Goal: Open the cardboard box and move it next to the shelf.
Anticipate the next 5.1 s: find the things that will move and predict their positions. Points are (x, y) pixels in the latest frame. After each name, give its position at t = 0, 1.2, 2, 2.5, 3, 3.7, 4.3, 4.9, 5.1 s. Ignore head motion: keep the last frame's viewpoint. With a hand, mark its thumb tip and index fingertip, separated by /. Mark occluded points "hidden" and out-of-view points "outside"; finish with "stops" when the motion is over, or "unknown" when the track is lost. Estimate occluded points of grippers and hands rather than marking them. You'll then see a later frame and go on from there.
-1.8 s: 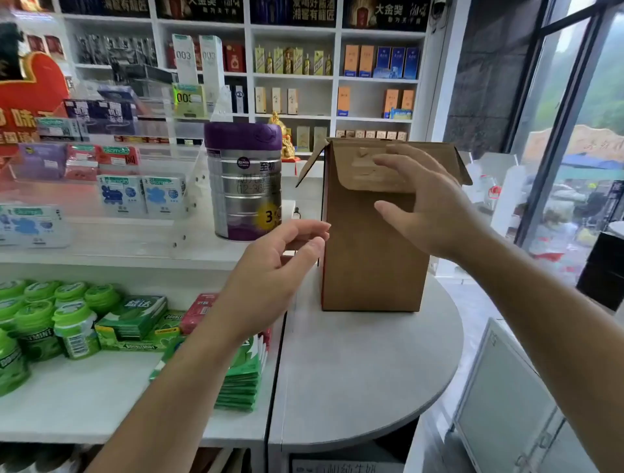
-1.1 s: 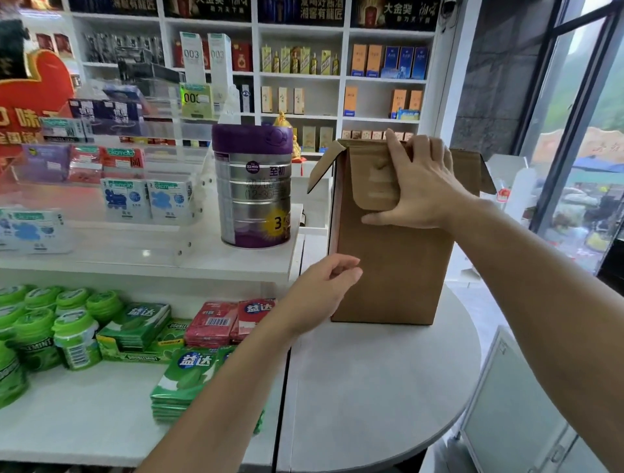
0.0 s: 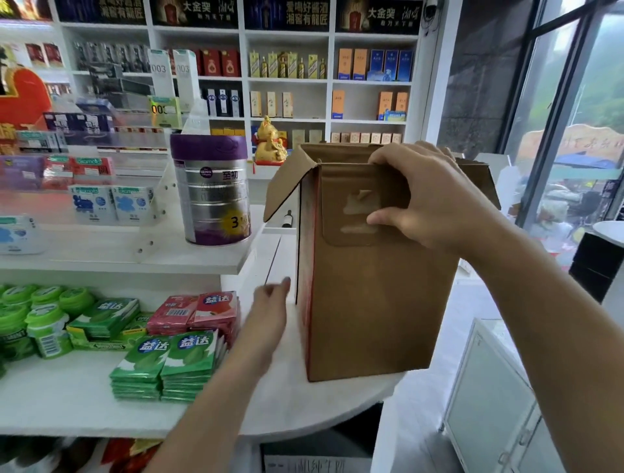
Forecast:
brown cardboard box: (375, 263) (374, 271) outside outside outside (510, 335) (443, 267) (424, 230) (430, 220)
red-capped water bottle: hidden hidden outside outside outside (501, 332) (439, 265) (421, 227) (428, 217)
red-capped water bottle: hidden hidden (581, 333) outside outside (495, 346) (439, 274) (417, 231) (423, 220)
red-capped water bottle: hidden hidden outside outside outside (517, 347) (451, 272) (426, 232) (432, 222)
red-capped water bottle: hidden hidden hidden outside outside (522, 337) (451, 266) (429, 229) (437, 220)
left hand: (281, 275)/(281, 282) (335, 173)/(327, 177) (583, 238)/(546, 240) (533, 449)/outside (490, 447)/(480, 472) (463, 324)/(461, 336) (414, 265)/(417, 270) (401, 225)/(401, 229) (410, 214)/(408, 218)
right hand: (363, 213)/(363, 165) (447, 179)/(448, 195) outside outside outside (554, 334)/(528, 293) (465, 261)/(447, 241) (442, 226)/(433, 209) (449, 217)/(441, 203)

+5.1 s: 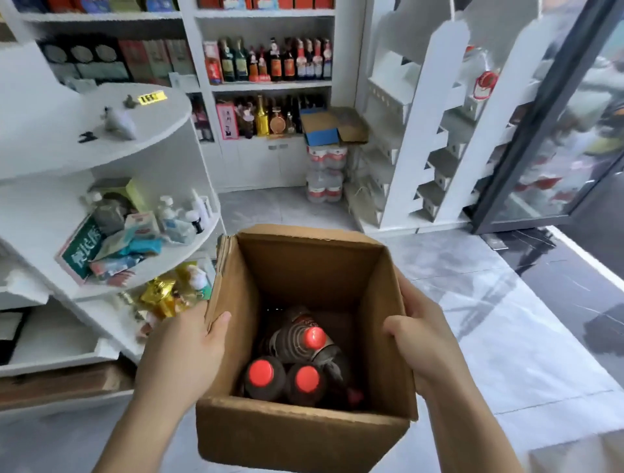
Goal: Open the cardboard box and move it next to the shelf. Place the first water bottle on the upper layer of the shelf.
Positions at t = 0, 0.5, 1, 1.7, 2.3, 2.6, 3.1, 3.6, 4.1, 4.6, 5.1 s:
brown cardboard box: (307, 346) (436, 189) (566, 155) outside outside outside outside outside outside outside outside
red-capped water bottle: (295, 342) (429, 195) (556, 169) outside outside outside outside outside outside outside outside
red-capped water bottle: (263, 377) (395, 220) (518, 190) outside outside outside outside outside outside hidden hidden
red-capped water bottle: (305, 383) (419, 222) (541, 187) outside outside outside outside outside outside stops
red-capped water bottle: (330, 360) (438, 223) (560, 198) outside outside outside outside outside outside outside outside
left hand: (228, 311)/(216, 333) (397, 169)/(386, 179) (540, 146)/(528, 154) outside outside outside outside outside outside outside outside
right hand: (389, 334)/(355, 264) (487, 214)/(492, 164) (618, 190)/outside outside outside outside outside outside outside outside outside

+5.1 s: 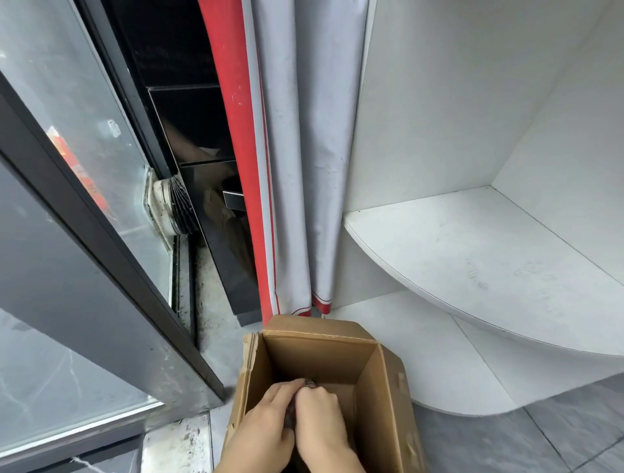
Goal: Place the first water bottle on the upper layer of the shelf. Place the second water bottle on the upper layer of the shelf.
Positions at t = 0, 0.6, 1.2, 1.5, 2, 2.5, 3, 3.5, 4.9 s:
red-capped water bottle: (292, 412) (302, 387) (479, 150) hidden hidden outside outside hidden hidden
red-capped water bottle: hidden (275, 471) hidden hidden hidden hidden hidden hidden (257, 443)
left hand: (285, 424)/(313, 372) (315, 422)/(305, 354) (445, 302)/(439, 193) unknown
right hand: (307, 395)/(301, 384) (303, 361)/(327, 293) (388, 286)/(460, 131) unknown

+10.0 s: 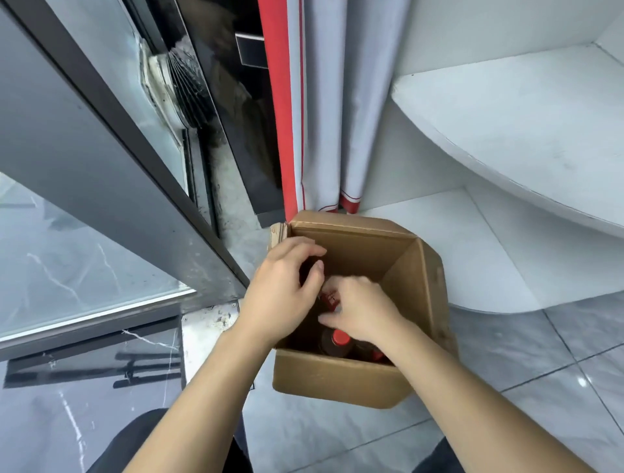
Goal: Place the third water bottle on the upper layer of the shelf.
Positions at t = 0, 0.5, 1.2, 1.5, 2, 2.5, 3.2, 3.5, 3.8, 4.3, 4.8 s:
red-capped water bottle: (336, 342) (328, 335) (354, 274) (388, 214) hidden hidden hidden hidden hidden hidden hidden
left hand: (318, 262)/(325, 253) (319, 287)/(313, 252) (363, 317)/(349, 270) (389, 300)/(380, 240) unknown
right hand: (319, 315)/(321, 287) (340, 316)/(338, 305) (354, 262)/(383, 194) (349, 282)/(402, 127) unknown

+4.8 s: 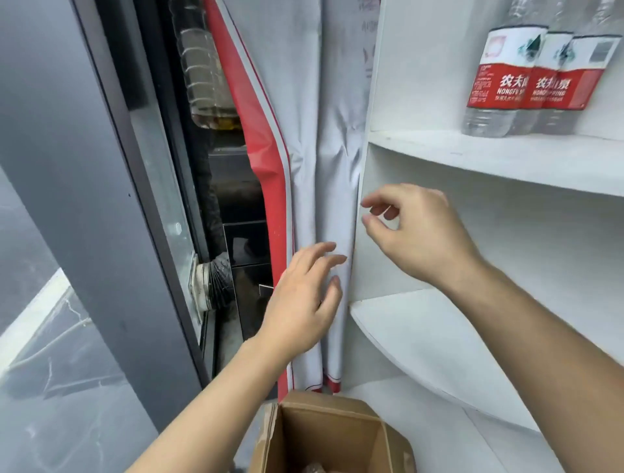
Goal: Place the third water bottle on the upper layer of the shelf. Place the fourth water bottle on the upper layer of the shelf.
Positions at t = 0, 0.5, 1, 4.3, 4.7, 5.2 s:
red-capped water bottle: (314, 468) (314, 468) outside (498, 41) (457, 50) (453, 47)
left hand: (335, 277)/(344, 260) (288, 437)/(299, 425) outside/(292, 460) (502, 140)/(424, 125) (483, 154)/(419, 129) (480, 154)/(420, 129)
right hand: (367, 214)/(362, 206) (309, 415)/(307, 404) outside (450, 89)/(498, 67) (421, 85)/(471, 67) (412, 115)/(448, 111)

